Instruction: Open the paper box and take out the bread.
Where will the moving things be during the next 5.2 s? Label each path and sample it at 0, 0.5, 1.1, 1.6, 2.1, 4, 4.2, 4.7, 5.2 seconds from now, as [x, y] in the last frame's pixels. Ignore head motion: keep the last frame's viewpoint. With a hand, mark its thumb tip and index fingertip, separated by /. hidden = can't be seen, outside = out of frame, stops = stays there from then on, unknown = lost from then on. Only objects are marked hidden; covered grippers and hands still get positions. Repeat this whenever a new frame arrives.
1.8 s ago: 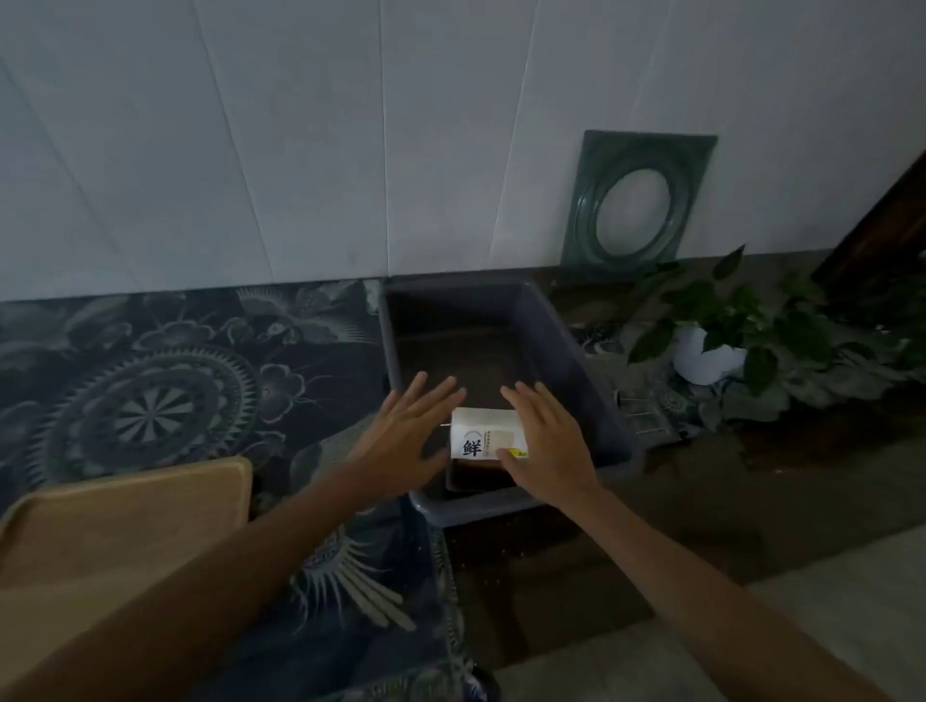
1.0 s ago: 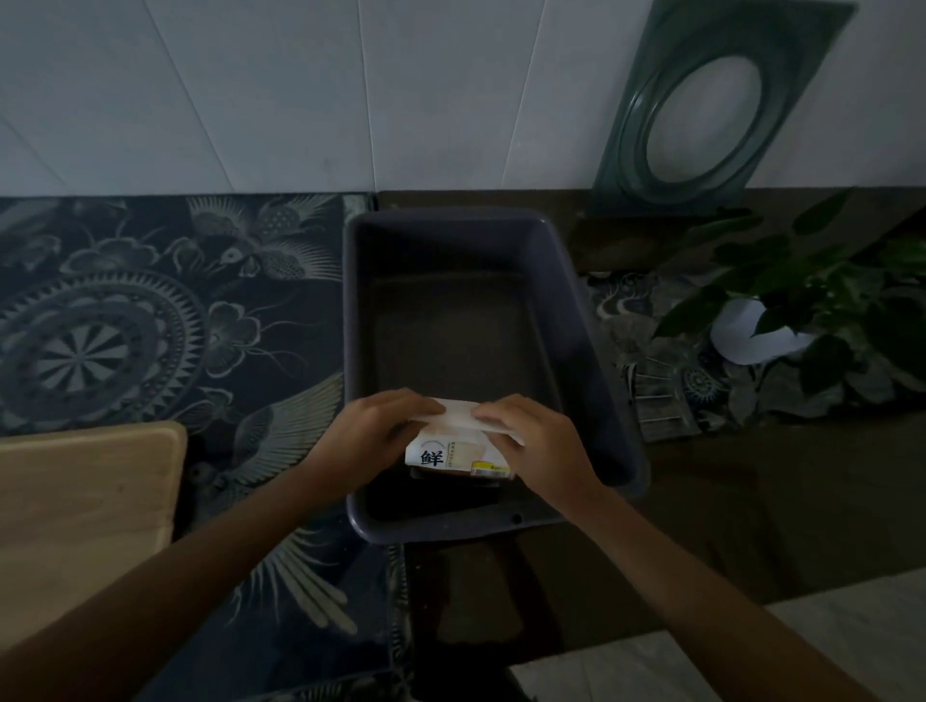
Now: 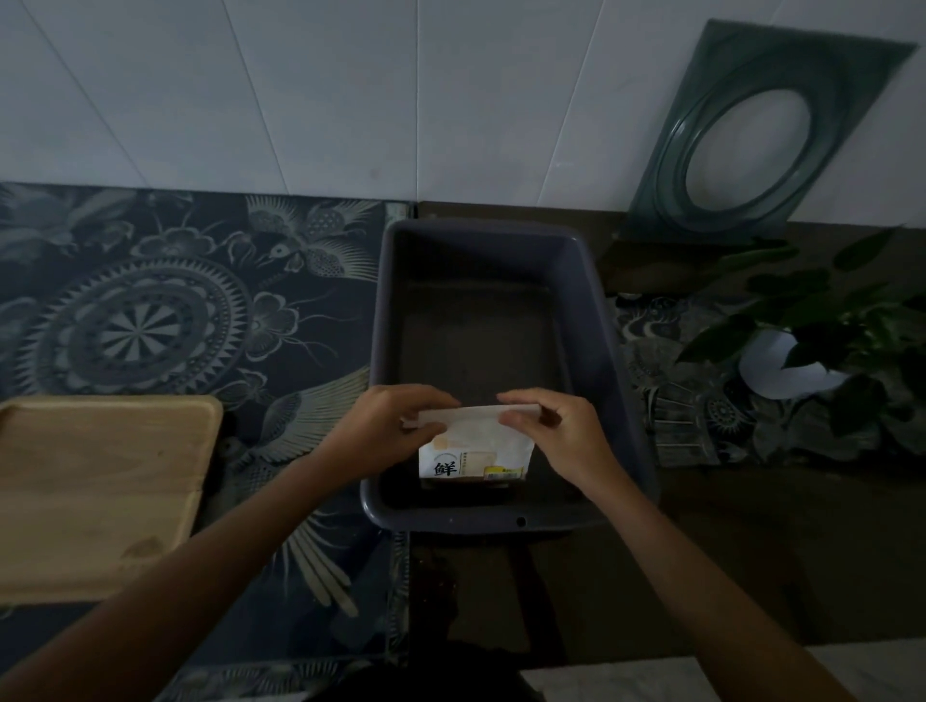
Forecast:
white paper bread bag: [475, 446] [475, 444] [471, 440] [477, 420] [483, 421] [482, 436] [484, 438] [474, 478] [484, 447]
stack of bread slices: hidden hidden hidden [471, 462] [471, 462] hidden hidden [471, 436] [502, 375]
left hand: [444, 428]/[460, 403] [444, 404]/[453, 406] [458, 399]/[463, 406] [448, 377]/[463, 389] [457, 437]/[475, 377] [443, 382]/[451, 377] [444, 381]/[453, 374] [449, 380]/[457, 377] [471, 381]/[479, 325]
right hand: [503, 415]/[499, 396] [511, 409]/[506, 400] [491, 431]/[490, 403] [493, 474]/[494, 471] [499, 505]/[500, 505] [455, 446]/[457, 432] [460, 447]/[457, 436] [488, 456]/[444, 380] [507, 389]/[467, 293]

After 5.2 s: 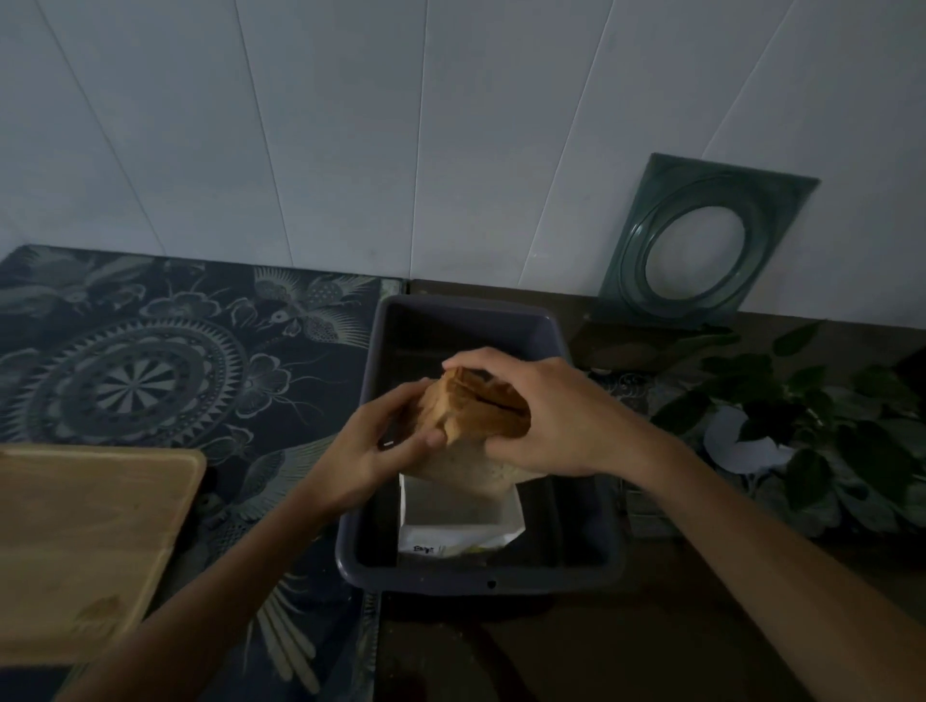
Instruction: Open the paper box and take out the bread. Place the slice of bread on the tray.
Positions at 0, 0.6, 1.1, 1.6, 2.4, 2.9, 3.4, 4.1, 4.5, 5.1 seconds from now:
stack of bread slices: [472, 428] [435, 411] [196, 473] [15, 517] [48, 585] [50, 582] [49, 580] [8, 584] stops
bread slice: hidden hidden hidden hidden hidden hidden hidden [19, 574] outside outside
left hand: [444, 431]/[454, 385] [415, 443]/[400, 379] [164, 508]/[168, 428] outside/[17, 478] [32, 584]/[44, 567] [29, 582]/[54, 578] [18, 588]/[22, 572] outside outside outside
right hand: [475, 440]/[443, 357] [449, 407]/[419, 314] [222, 486]/[266, 362] [42, 502]/[92, 461] [61, 567]/[97, 562] [77, 561]/[92, 554] [87, 558]/[118, 560] [67, 553]/[93, 541] outside outside

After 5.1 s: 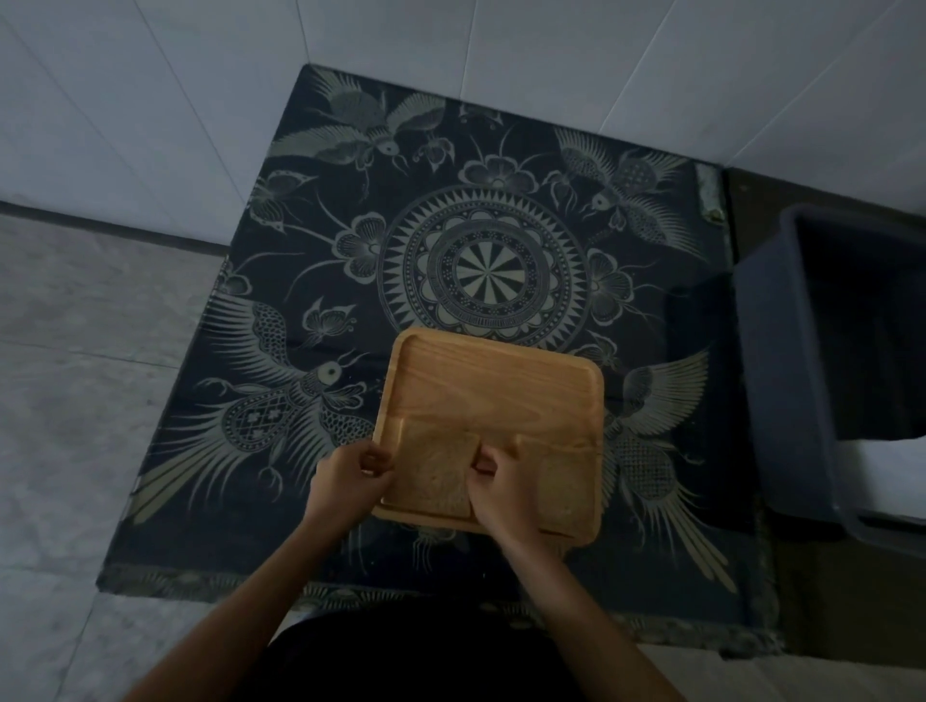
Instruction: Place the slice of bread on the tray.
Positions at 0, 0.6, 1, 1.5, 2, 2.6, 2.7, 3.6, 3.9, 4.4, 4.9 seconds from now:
bread slice: [557, 485] [557, 485] [557, 485] [552, 486] [544, 487] [485, 409] [474, 396] [444, 387] stops
left hand: [395, 475]/[392, 465] [399, 474]/[393, 468] [461, 465]/[453, 451] [526, 484]/[519, 467] [523, 483]/[514, 462] [459, 399]/[451, 382] [447, 389]/[439, 371] [413, 380]/[409, 364] [414, 379]/[409, 361] [473, 412]/[470, 388] [522, 479]/[517, 462]
right hand: [466, 461]/[470, 449] [459, 468]/[463, 462] [518, 476]/[528, 446] [589, 486]/[590, 477] [582, 490]/[580, 479] [516, 402]/[519, 394] [505, 387]/[508, 380] [477, 387]/[479, 379] [479, 386]/[481, 377] [568, 411]/[570, 405] [579, 474]/[586, 468]

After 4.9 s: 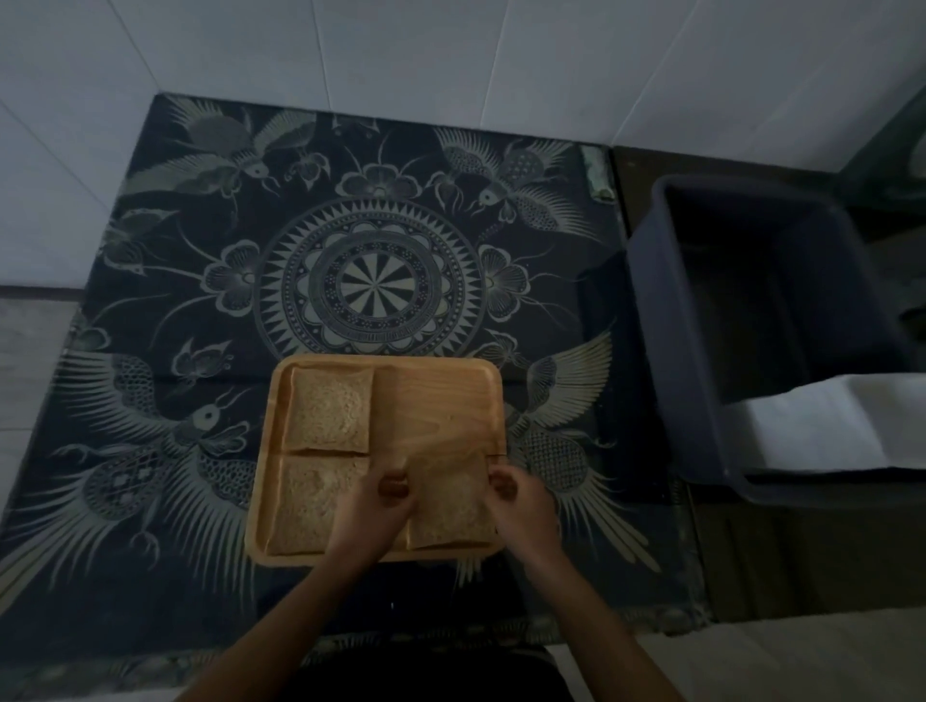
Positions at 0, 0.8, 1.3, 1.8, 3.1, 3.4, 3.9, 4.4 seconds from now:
bread slice: [449, 499] [449, 430] [445, 411] stops
left hand: [417, 497]/[412, 480] [421, 426]/[413, 410] [419, 407]/[420, 390] [416, 409]/[411, 394] [413, 432]/[411, 424] [415, 444]/[414, 426] [412, 458]/[412, 435] [413, 458]/[418, 438]
right hand: [477, 481]/[480, 474] [481, 416]/[483, 407] [483, 400]/[483, 392] [487, 400]/[487, 389] [484, 434]/[488, 426] [481, 437]/[485, 432] [483, 453]/[490, 435] [483, 455]/[490, 436]

